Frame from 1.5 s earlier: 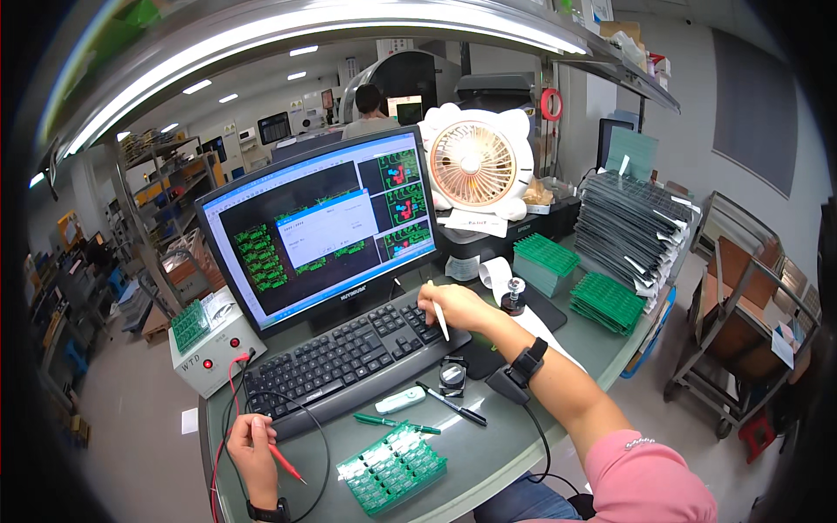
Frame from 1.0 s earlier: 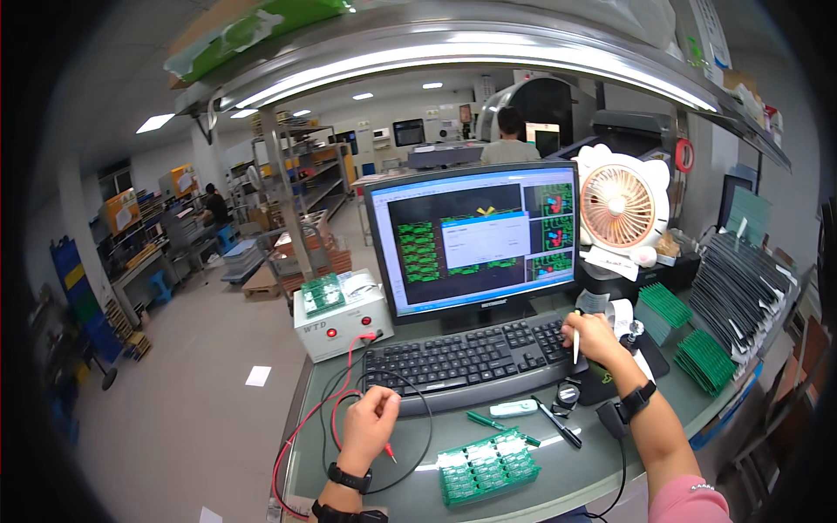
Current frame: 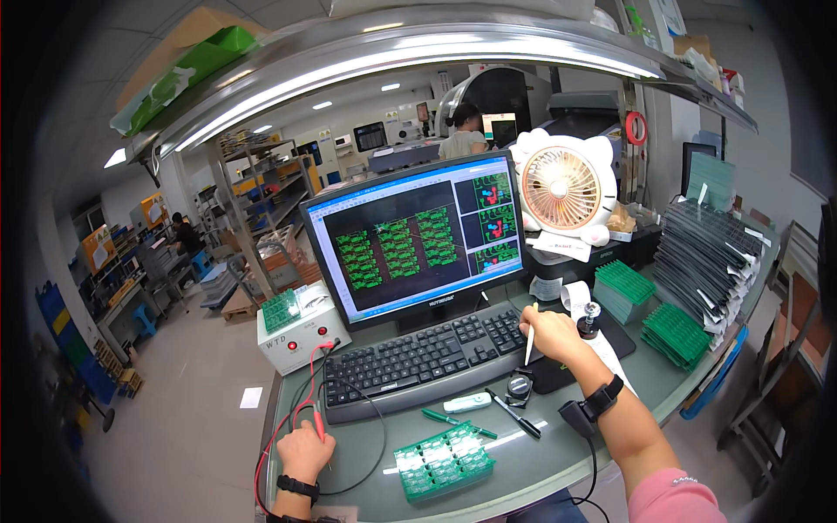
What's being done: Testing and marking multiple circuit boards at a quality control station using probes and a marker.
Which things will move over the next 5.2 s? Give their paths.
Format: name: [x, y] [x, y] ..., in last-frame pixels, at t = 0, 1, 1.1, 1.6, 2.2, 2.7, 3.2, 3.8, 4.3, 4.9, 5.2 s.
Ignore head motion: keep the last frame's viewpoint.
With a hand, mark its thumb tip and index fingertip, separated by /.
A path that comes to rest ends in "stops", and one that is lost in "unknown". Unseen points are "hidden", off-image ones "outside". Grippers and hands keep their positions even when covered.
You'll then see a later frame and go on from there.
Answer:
red test probe: [319, 424] [267, 464] [265, 464] [287, 398] [343, 441] [355, 472] [346, 477] [344, 454] [343, 459] stops
grey test probe: [305, 419] [256, 414] [250, 414] [282, 387] [337, 424] [345, 444] [430, 442] [445, 448] [440, 450] stops
white and yellow craft knife: [530, 339] [438, 397] [436, 397] [429, 474] [468, 451] [379, 443] [445, 444] [453, 452] [451, 459] stops
green circuit board panel: [443, 459] [443, 459] [443, 459] [425, 474] [407, 464] [414, 486] [401, 484] [397, 481] [399, 489] stops
left hand: [326, 436]/[308, 435] [256, 442]/[263, 435] [253, 438]/[260, 431] [274, 380]/[291, 380] [350, 431]/[387, 455] [372, 468]/[386, 483] [364, 478]/[371, 501] [367, 461]/[374, 465] [367, 467]/[375, 465] [372, 466]/[369, 459] [374, 466]/[371, 458]
right hand: [523, 328]/[530, 324] [423, 396]/[422, 389] [423, 397]/[423, 389] [441, 498]/[408, 466] [451, 490]/[442, 453] [341, 455]/[354, 453] [407, 462]/[425, 459] [418, 463]/[431, 458] [413, 466]/[423, 463] stops

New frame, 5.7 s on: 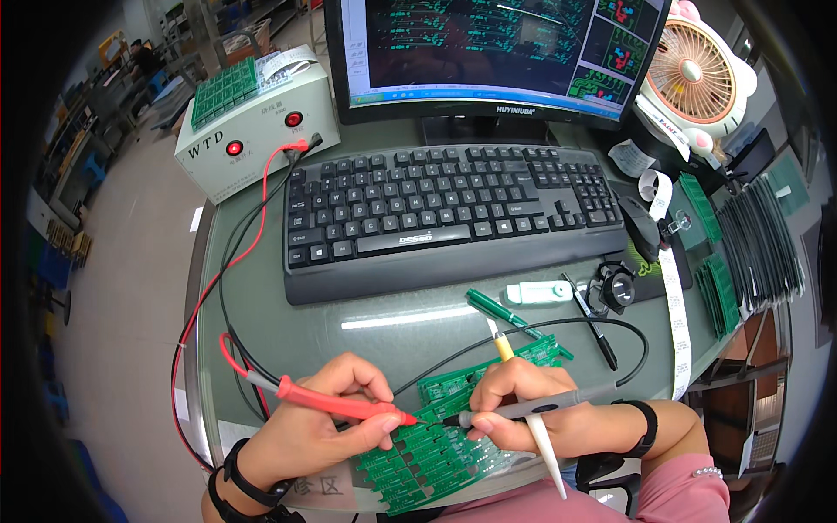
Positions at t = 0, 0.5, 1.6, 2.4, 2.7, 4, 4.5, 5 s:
red test probe: [345, 405] [347, 408] [227, 342] [286, 327] [262, 327] [387, 477] [395, 476] [397, 477]
grey test probe: [521, 408] [521, 409] [220, 285] [254, 259] [235, 263] [377, 462] [385, 459] [391, 460]
white and yellow craft knife: [532, 416] [533, 416] [521, 283] [559, 368] [521, 417] [570, 437] [577, 391] [576, 387]
green circuit board panel: [433, 455] [433, 455] [325, 407] [521, 352] [473, 429] [493, 410] stops
left hand: [394, 421]/[381, 395] [398, 423]/[385, 401] [243, 306]/[263, 318] [286, 260]/[328, 268] [269, 261]/[289, 277] [462, 500]/[483, 478] stops
right hand: [472, 429]/[488, 411] [471, 429]/[488, 407] [475, 265]/[482, 256] [502, 436]/[457, 293] [510, 459]/[502, 415] [519, 441]/[511, 427] [514, 410]/[518, 390] [519, 409]/[518, 393]

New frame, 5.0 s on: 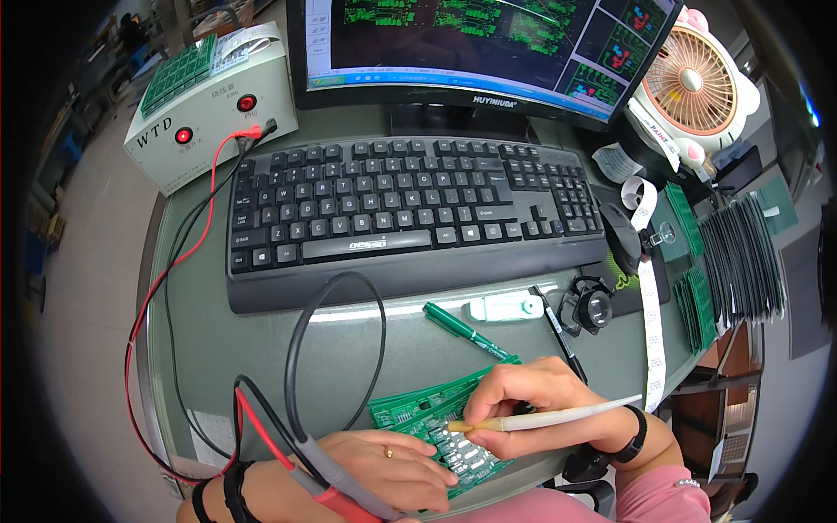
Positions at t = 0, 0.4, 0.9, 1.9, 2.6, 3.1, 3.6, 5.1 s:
red test probe: [348, 506] [349, 506] [347, 499] [277, 504] [247, 364] [312, 371] stops
grey test probe: [344, 481] [345, 482] [342, 468] [220, 403] [241, 272] [374, 356] stops
white and yellow craft knife: [543, 418] [544, 419] [542, 415] [649, 453] [730, 348] [714, 323] [671, 288] [700, 236]
green circuit board panel: [452, 438] [453, 438] [454, 441] [587, 516] [733, 310] [702, 308] stops
long white printed paper strip: [653, 315] [653, 315] [653, 315] [653, 315] [653, 315] [653, 315] [653, 328] [668, 304]
small black and silver magnifier: [655, 239] [655, 239] [655, 239] [655, 239] [655, 239] [655, 239] [655, 239] [697, 243]
left hand: outside/[439, 508] outside/[438, 508] outside/[433, 509] [268, 480]/[362, 468] [284, 362]/[281, 393] [469, 310]/[468, 285] [641, 354]/[641, 308] [635, 386]/[645, 341]
right hand: [478, 438]/[478, 422] [479, 437]/[479, 421] [476, 437]/[477, 418] [598, 512]/[660, 440] [714, 344]/[735, 316] [712, 298]/[694, 291] [655, 283]/[651, 276] [688, 230]/[690, 214]

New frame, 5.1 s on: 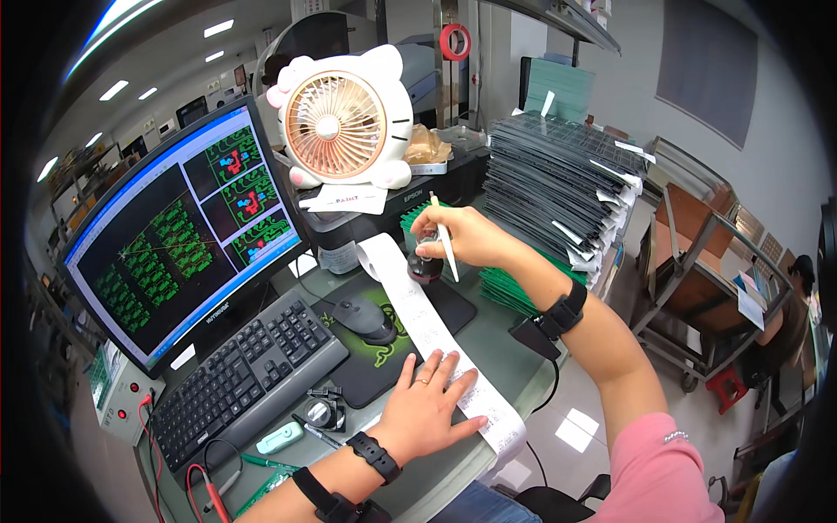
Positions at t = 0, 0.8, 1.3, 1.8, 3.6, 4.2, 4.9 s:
red test probe: [218, 503] [218, 503] [218, 500] [218, 497] [177, 476] [193, 478] outside
grey test probe: [225, 488] [225, 488] [222, 478] [221, 470] [156, 467] [173, 467] [209, 509]
white and yellow craft knife: [445, 239] [408, 260] outside [281, 306] [275, 454] [303, 492] [290, 506]
green circuit board panel: [267, 489] [267, 489] [267, 489] [267, 489] [267, 489] [294, 518] outside
long white printed paper strip: [435, 340] [438, 351] [400, 381] stops
small black and silver magnifier: [425, 260] [394, 284] stops
left hand: [482, 419]/[470, 372] [470, 409]/[453, 364] [243, 506]/[231, 500] [218, 494]/[206, 492] [157, 459]/[179, 447] [169, 462]/[196, 452] [217, 520]/outside
right hand: [418, 253]/[419, 232] [394, 284]/[390, 251] outside/[406, 497] [246, 302]/[252, 303] [262, 470]/[259, 445] [335, 520]/[288, 485] outside/[265, 500]

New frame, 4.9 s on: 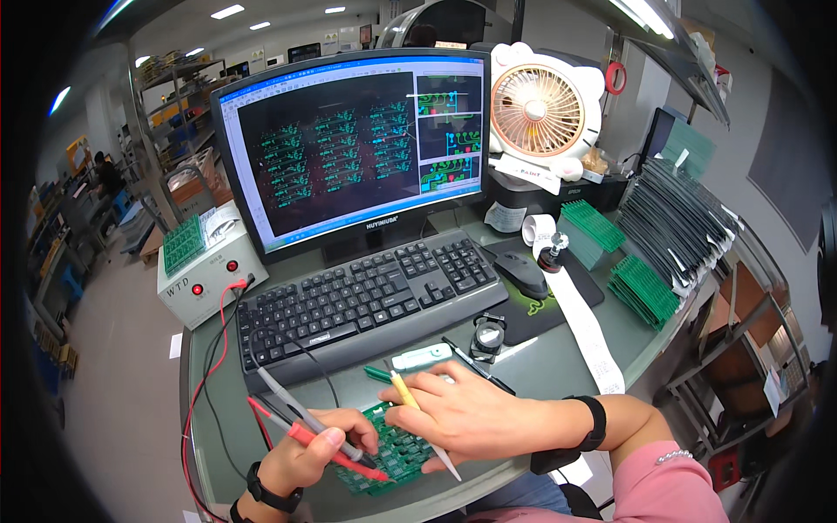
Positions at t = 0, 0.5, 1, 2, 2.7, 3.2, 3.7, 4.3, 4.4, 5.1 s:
red test probe: [335, 454] [327, 446] [329, 446] [269, 435] [312, 446] [310, 432] [320, 431] [338, 439] stops
grey test probe: [311, 418] [291, 390] [446, 349] [335, 352] [355, 403] [459, 327] [443, 366] [454, 377] stops
white and yellow craft knife: [425, 426] [356, 420] [475, 346] [386, 386] [391, 392] [487, 337] [459, 373] stops
green circuit board panel: [388, 448] [377, 461] [388, 434] [312, 430] [399, 449] [380, 437] [391, 425] [395, 432] stops
left hand: [340, 431]/[368, 449] [341, 431]/[358, 437] [339, 427]/[350, 446] [238, 373]/[276, 417] [289, 401]/[352, 440] [287, 402]/[335, 431] [297, 397]/[344, 427] [369, 434]/[358, 424] stops
right hand: [430, 464]/[401, 416] [316, 417]/[328, 392] [428, 348]/[436, 359] [321, 403]/[332, 391] [371, 427]/[375, 413] [443, 324]/[451, 344] [423, 393]/[427, 380] [426, 408]/[432, 393] [427, 404]/[435, 388] [425, 398]/[435, 385]

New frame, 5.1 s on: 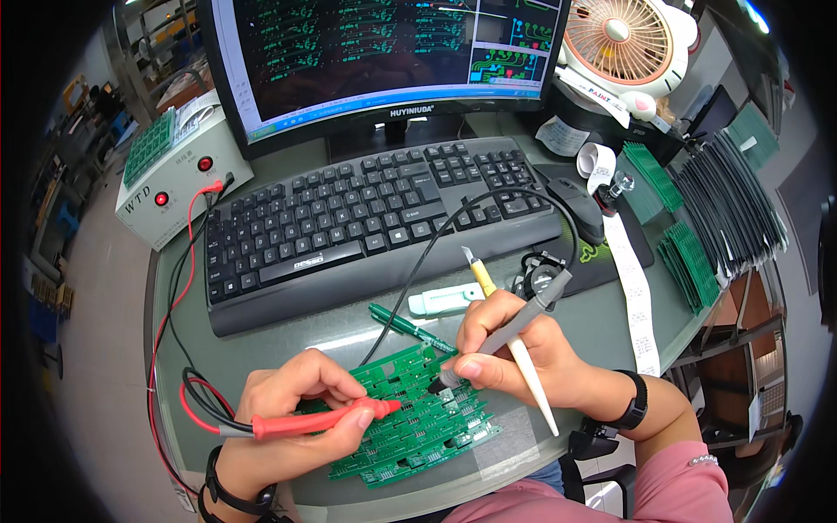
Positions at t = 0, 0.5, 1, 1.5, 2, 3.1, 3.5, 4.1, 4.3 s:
red test probe: [326, 420] [328, 421] [329, 424] [294, 444] [338, 461] hidden hidden hidden hidden
grey test probe: [501, 336] [502, 336] [502, 336] [498, 324] [318, 409] [348, 458] stops
white and yellow craft knife: [515, 345] [516, 345] [515, 346] [530, 355] [563, 397] [541, 430] stops
left hand: [367, 410]/[347, 397] [374, 416]/[352, 400] [374, 417]/[352, 398] [346, 446]/[336, 418] [381, 460]/[429, 474] [409, 490]/[439, 473] stops
right hand: [455, 370]/[470, 350] [457, 370]/[472, 350] [457, 373]/[467, 353] [457, 376]/[471, 357] [505, 410]/[454, 372] [468, 421]/[489, 409] stops

